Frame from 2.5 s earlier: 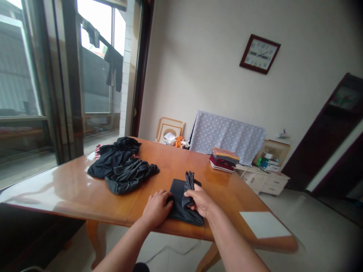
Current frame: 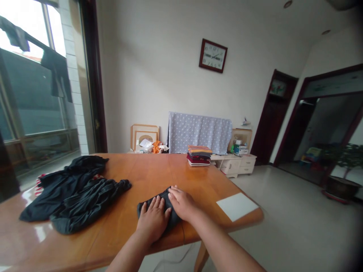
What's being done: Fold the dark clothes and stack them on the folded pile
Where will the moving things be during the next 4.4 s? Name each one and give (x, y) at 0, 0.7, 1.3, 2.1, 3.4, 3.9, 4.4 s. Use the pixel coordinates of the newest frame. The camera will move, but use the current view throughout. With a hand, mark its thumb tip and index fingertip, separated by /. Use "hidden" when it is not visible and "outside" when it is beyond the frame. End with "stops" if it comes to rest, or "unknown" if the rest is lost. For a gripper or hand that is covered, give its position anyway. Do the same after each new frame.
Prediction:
smooth charcoal garment: (166, 206) (164, 213) (164, 213) (175, 199) (200, 146) (201, 148) (201, 150)
left hand: (169, 211)/(166, 201) (167, 211)/(161, 200) (152, 218)/(140, 231) (165, 196)/(162, 195) (195, 144)/(193, 140) (194, 144)/(194, 142) (193, 144)/(193, 144)
right hand: (170, 195)/(167, 189) (169, 198)/(169, 192) (181, 206)/(187, 207) (193, 192)/(193, 190) (209, 144)/(210, 141) unknown

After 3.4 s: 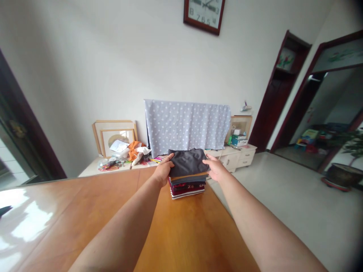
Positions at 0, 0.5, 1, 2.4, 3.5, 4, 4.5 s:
smooth charcoal garment: (188, 162) (189, 165) (189, 169) stops
left hand: (175, 166)/(174, 155) (176, 165)/(176, 157) (174, 166)/(174, 161) (187, 163)/(184, 158) (184, 161)/(182, 155) (146, 245)/(147, 235) outside

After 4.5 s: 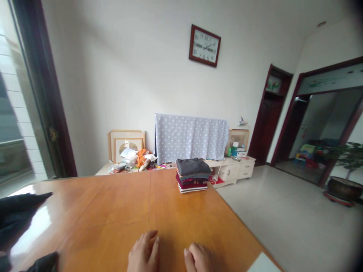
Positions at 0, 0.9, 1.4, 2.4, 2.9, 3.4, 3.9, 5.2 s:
heathered dark gray T-shirt: (37, 264) (37, 264) (37, 264) (37, 264) (49, 259) outside outside outside
left hand: (157, 239)/(158, 235) outside outside outside unknown

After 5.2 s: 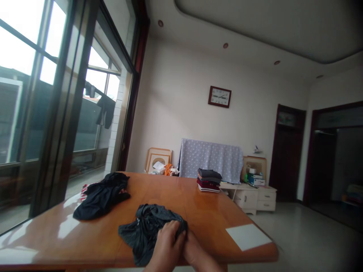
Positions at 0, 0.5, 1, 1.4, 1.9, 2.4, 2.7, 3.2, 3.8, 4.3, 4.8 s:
heathered dark gray T-shirt: (152, 228) (175, 225) (187, 228) (184, 230) (184, 230) (180, 231) (177, 231) (176, 230) (176, 226) stops
left hand: (183, 232)/(183, 234) (154, 243)/(152, 235) (149, 240)/(144, 231) (144, 229)/(140, 223) (152, 224)/(153, 224) (122, 212)/(122, 210) (139, 211)/(137, 207) (162, 218)/(163, 217) (164, 220)/(163, 218) (165, 221)/(163, 224) (164, 207)/(162, 215)
right hand: (177, 230)/(173, 223) (210, 212)/(209, 210) (240, 216)/(234, 213) (233, 223)/(232, 222) (211, 238)/(214, 226) (224, 227)/(227, 226) (225, 224)/(226, 224) (234, 224)/(229, 224) (228, 223)/(228, 222) (223, 226)/(227, 219) (203, 232)/(201, 231)

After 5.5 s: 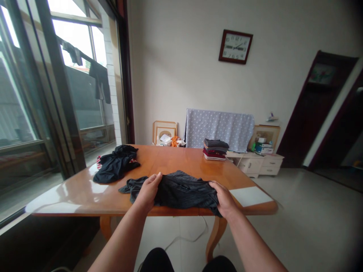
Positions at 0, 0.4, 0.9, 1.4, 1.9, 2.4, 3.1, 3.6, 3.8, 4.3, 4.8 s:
heathered dark gray T-shirt: (179, 191) (172, 194) (183, 188) (184, 187) (186, 160) (183, 179) (177, 200) (177, 201) (177, 201) (179, 197) (180, 202)
left hand: (163, 174)/(164, 180) (191, 193)/(189, 200) (182, 189)/(180, 196) (177, 184)/(178, 183) (148, 143)/(150, 136) (156, 145)/(159, 137) (150, 175)/(152, 173) (150, 175)/(150, 177) (152, 175)/(151, 178) (149, 167)/(149, 172) (148, 173)/(146, 179)
right hand: (211, 183)/(207, 185) (182, 212)/(179, 197) (208, 169)/(194, 173) (221, 161)/(206, 163) (238, 152)/(231, 144) unknown

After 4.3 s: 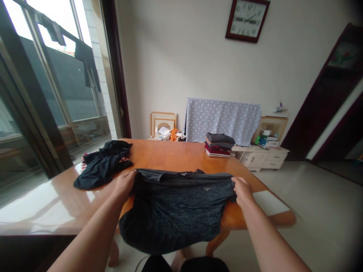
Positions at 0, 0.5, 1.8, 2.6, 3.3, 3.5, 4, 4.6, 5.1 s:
heathered dark gray T-shirt: (176, 208) (177, 213) (175, 215) (172, 201) (167, 180) (164, 188) (164, 191) (169, 189) (170, 188)
left hand: (139, 171)/(139, 176) (138, 178)/(136, 184) (143, 190)/(145, 187) unknown
right hand: (232, 177)/(232, 179) (233, 186)/(233, 185) unknown

